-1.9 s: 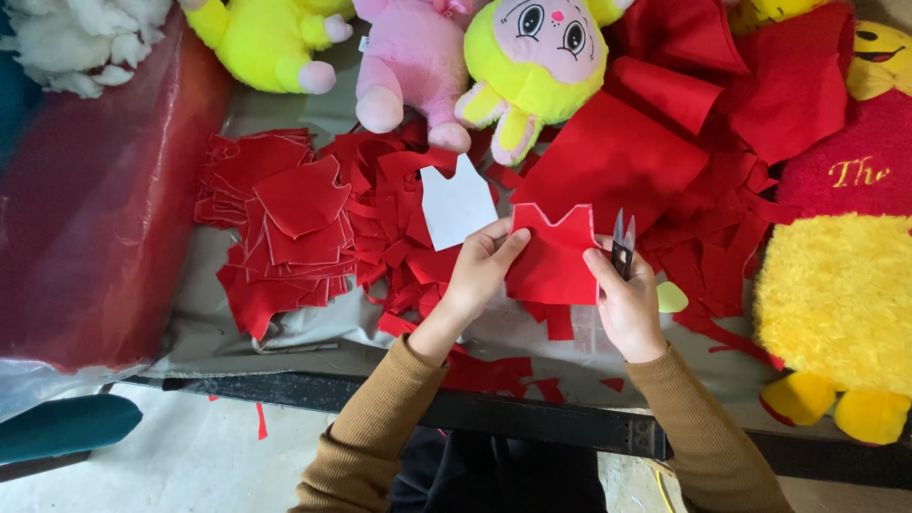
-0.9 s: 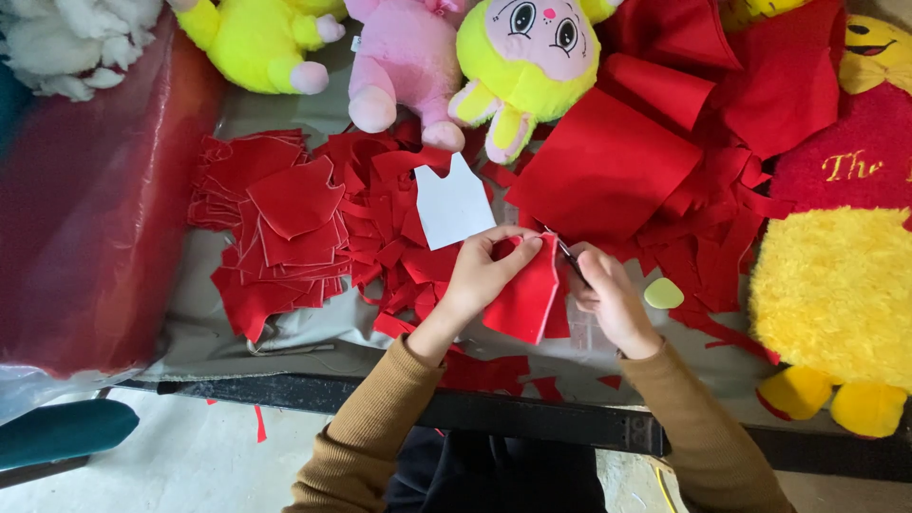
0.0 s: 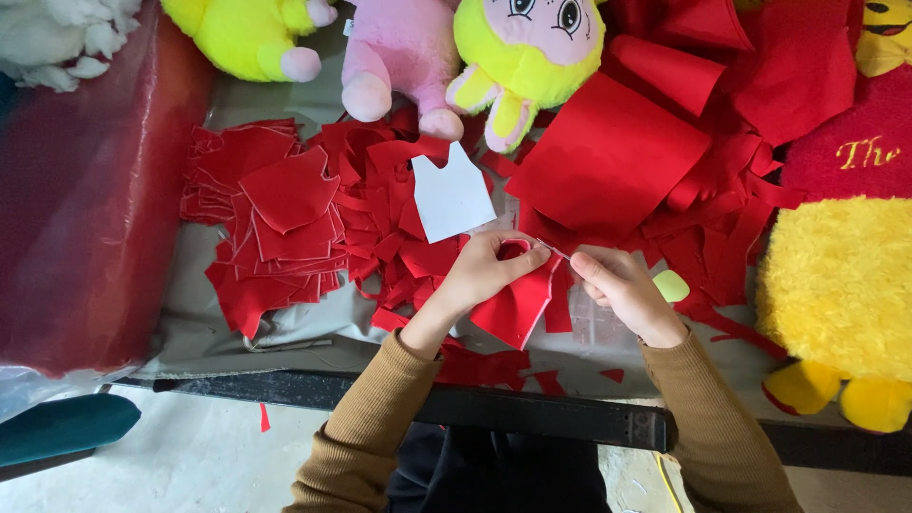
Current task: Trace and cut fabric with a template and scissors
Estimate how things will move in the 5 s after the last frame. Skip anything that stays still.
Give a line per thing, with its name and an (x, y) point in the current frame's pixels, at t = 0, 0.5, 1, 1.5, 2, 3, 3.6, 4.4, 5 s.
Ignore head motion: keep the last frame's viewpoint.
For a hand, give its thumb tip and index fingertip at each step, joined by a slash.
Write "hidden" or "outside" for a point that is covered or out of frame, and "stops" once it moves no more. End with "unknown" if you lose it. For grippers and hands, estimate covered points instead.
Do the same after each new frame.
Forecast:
black thread snips: (561, 254) (563, 252) (563, 252) (563, 252) (575, 240) (564, 243) (563, 242) (563, 241) (592, 227)
red vest-shaped fabric piece: (516, 301) (514, 301) (513, 301) (515, 301) (524, 286) (545, 291) (550, 293) (553, 295) (543, 287)
left hand: (547, 251)/(546, 254) (546, 250)/(547, 251) (547, 246)/(545, 248) (547, 252)/(548, 254) (541, 233)/(542, 231) (554, 238)/(547, 243) (559, 244)/(549, 249) (558, 246)/(550, 252) (555, 239)/(544, 239)
right hand: (574, 255)/(576, 287) (579, 254)/(580, 283) (578, 254)/(581, 284) (577, 255)/(581, 286) (588, 236)/(579, 275) (579, 250)/(556, 279) (575, 253)/(554, 275) (571, 249)/(553, 275) (603, 237)/(584, 257)

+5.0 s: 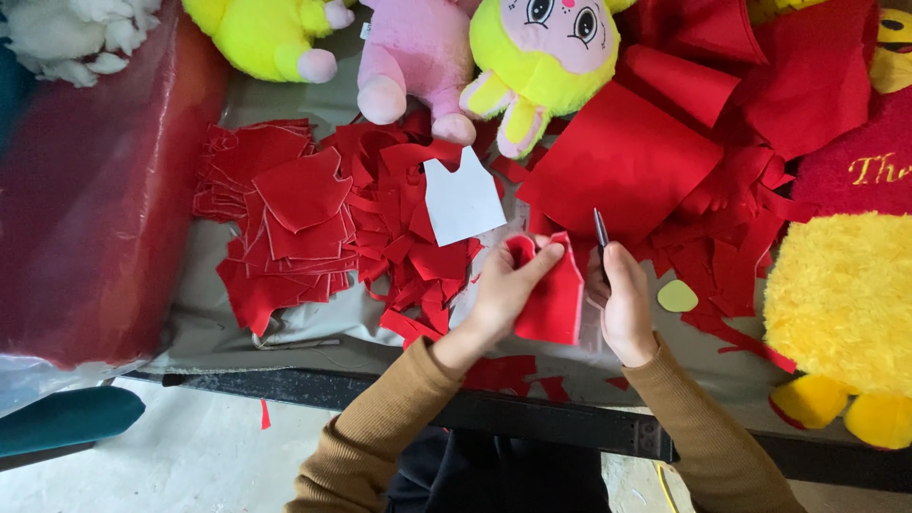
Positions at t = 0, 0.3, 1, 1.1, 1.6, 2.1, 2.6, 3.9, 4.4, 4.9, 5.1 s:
black thread snips: (601, 235) (600, 236) (599, 241) (599, 241) (593, 246) (620, 236) (617, 238) (559, 263) stops
red vest-shaped fabric piece: (551, 294) (448, 250) (369, 241) (358, 239) (301, 233) stops
red vest-shaped fabric piece: (302, 191) (302, 191) (315, 180) (337, 178) (540, 307) (497, 236) (426, 251) (524, 306) stops
left hand: (564, 246)/(553, 246) (460, 202)/(445, 180) (317, 155)/(302, 153) (325, 132)/(313, 138) (556, 251)/(553, 248) (485, 197)/(484, 195) (443, 200)/(444, 203) (547, 270)/(547, 274) stops
right hand: (612, 245)/(592, 265) (608, 242)/(585, 258) (610, 248)/(586, 265) (609, 248)/(586, 265) (603, 257)/(579, 273) (629, 243)/(601, 256) (627, 243)/(599, 256) (577, 271)/(574, 303) stops

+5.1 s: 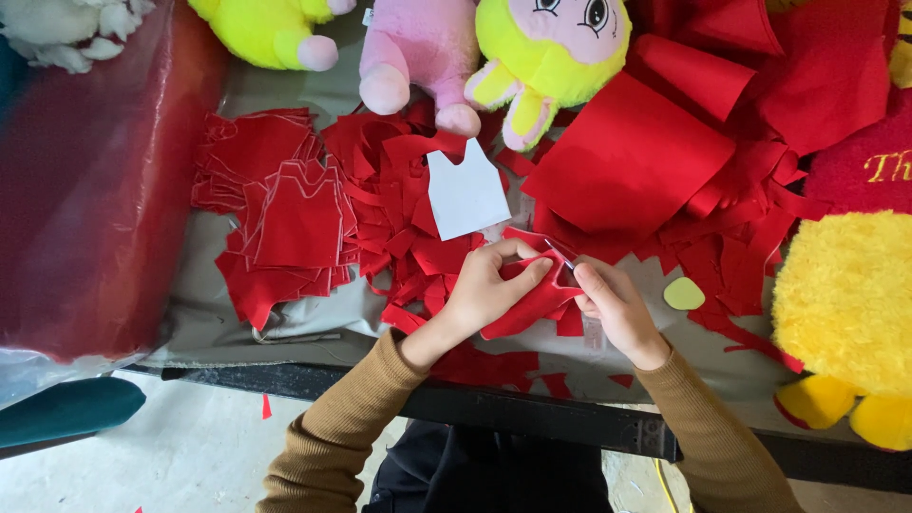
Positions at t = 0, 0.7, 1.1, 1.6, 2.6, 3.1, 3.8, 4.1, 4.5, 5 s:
black thread snips: (564, 258) (563, 258) (563, 259) (565, 258) (571, 254) (561, 262) (560, 263) (561, 262) (573, 253) (585, 247)
left hand: (549, 261)/(550, 264) (553, 264)/(551, 266) (554, 267)/(553, 267) (554, 266)/(554, 266) (555, 266)/(553, 267) (556, 266)/(557, 265) (562, 273)/(559, 272) (562, 272)/(560, 272) (555, 259)/(553, 257) (539, 242)/(539, 247)
right hand: (581, 266)/(581, 298) (580, 265)/(582, 301) (579, 265)/(583, 300) (578, 267)/(582, 300) (586, 261)/(586, 290) (577, 268)/(584, 301) (572, 268)/(580, 301) (573, 268)/(581, 302) (587, 261)/(594, 292) (587, 269)/(580, 276)

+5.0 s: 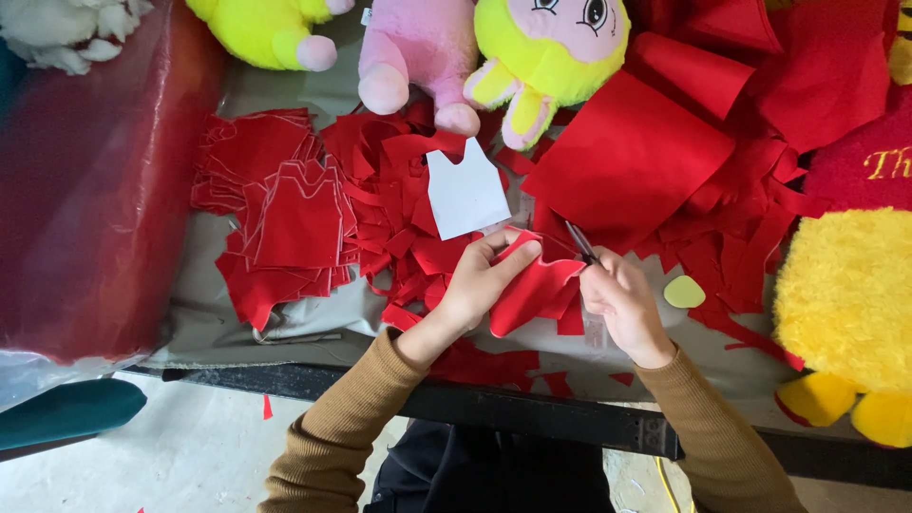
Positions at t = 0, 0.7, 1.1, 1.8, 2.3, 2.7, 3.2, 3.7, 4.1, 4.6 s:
black thread snips: (584, 247) (601, 245) (632, 240) (648, 232) (643, 230) (644, 226) (647, 216) (675, 209) (683, 215) (713, 217)
red vest-shaped fabric piece: (534, 286) (544, 284) (518, 245) (530, 304) (525, 259) (358, 203) (276, 237) stops
red vest-shaped fabric piece: (550, 248) (550, 248) (550, 248) (550, 248) (553, 236) (361, 192) hidden hidden hidden hidden
long red fabric sheet: (627, 157) (627, 157) (627, 157) (627, 157) (627, 157) (627, 157) (627, 157) (627, 157) (615, 180) (613, 228)
red fabric scrap strip: hidden hidden hidden (570, 305) (570, 305) (570, 305) (570, 305) (565, 302) (431, 163) (425, 198)
left hand: (537, 242)/(538, 247) (556, 271)/(546, 251) (520, 220)/(515, 217) (521, 285)/(520, 266) (496, 245)/(501, 228) (328, 189)/(322, 144) (387, 174)/(369, 129) (565, 299)/(562, 288) (471, 214)/(444, 160) (583, 235)/(570, 227)
right hand: (586, 269)/(580, 276) (587, 263)/(588, 268) (606, 244)/(593, 246) (623, 236)/(606, 239) (622, 233)/(613, 247) (619, 234)/(606, 238) (605, 226)/(634, 236) (617, 229)/(669, 215) (626, 230)/(658, 209) (655, 236)/(684, 221)

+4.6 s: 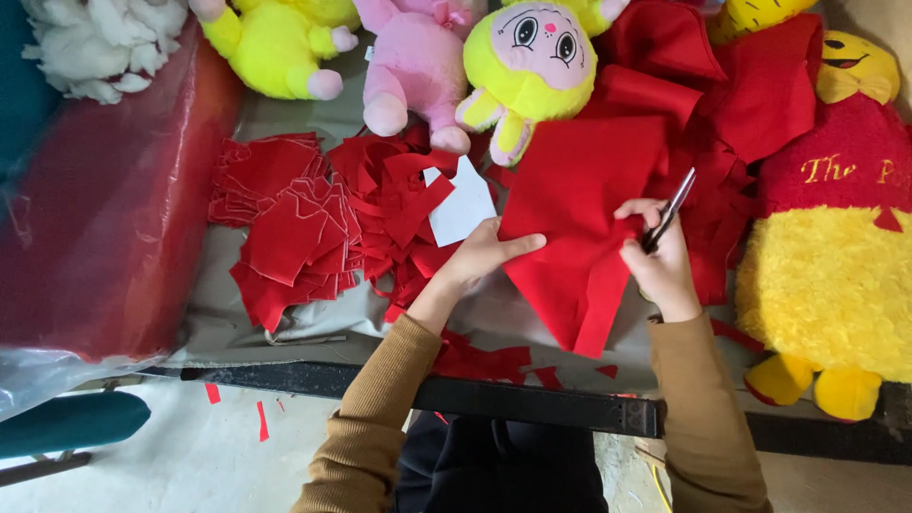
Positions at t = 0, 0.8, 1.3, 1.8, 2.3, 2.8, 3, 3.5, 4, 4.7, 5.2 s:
black thread snips: (668, 212) (629, 223) (676, 207) (666, 228) stops
white vest-shaped template: (463, 204) (463, 204) (463, 204) (464, 175) (499, 200) (437, 184) (438, 188) (510, 224) (643, 187) (649, 203) (603, 228)
yellow tailor's chalk: (662, 287) (662, 287) (662, 287) (653, 294) (652, 251) (633, 258) (625, 261) (603, 269) (627, 257) (645, 261) (643, 268)
long red fabric sheet: (581, 221) (557, 244) stops
left hand: (562, 237)/(552, 232) (535, 261)/(511, 227) (497, 242)/(489, 195) (480, 194)/(474, 206) (476, 222)/(469, 223) (385, 193)/(392, 190) (387, 194)/(396, 194) (457, 209)/(465, 210) (597, 344)/(612, 300) (589, 274)/(562, 221) (509, 210)/(512, 193)
right hand: (630, 241)/(654, 225) (615, 256)/(631, 246) (666, 221)/(683, 230) (634, 282)/(656, 270) (655, 258)/(645, 244) (691, 256)/(684, 233) (606, 262)/(582, 225) (571, 275)/(578, 223) (658, 210)/(644, 210) (668, 224)/(673, 226) (633, 234)/(636, 229)

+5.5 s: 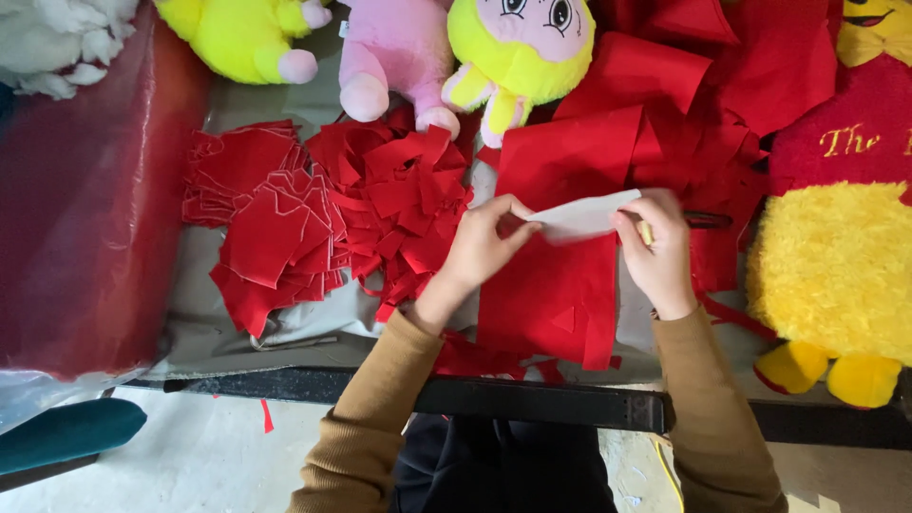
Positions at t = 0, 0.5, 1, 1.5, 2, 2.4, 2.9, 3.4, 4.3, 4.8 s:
white vest-shaped template: (581, 215) (559, 212) (554, 233) stops
yellow tailor's chalk: (644, 232) hidden hidden hidden hidden hidden (568, 256) (586, 270) (571, 271) (527, 271)
left hand: (537, 228)/(532, 215) (539, 254)/(553, 238) (529, 251)/(535, 230) (531, 254)/(535, 232) (527, 255)/(533, 233) (543, 263)/(560, 252) (540, 260)/(549, 251) (542, 259)/(553, 246) (543, 262)/(549, 251) (542, 255)/(545, 253)
right hand: (614, 211)/(618, 208) (584, 229)/(597, 209) (580, 241)/(594, 224) (580, 239)/(592, 224) (580, 240)/(591, 223) (605, 229)/(606, 210) (581, 255)/(575, 235) (600, 274)/(601, 269) (581, 274)/(584, 274) (538, 279)/(538, 275)

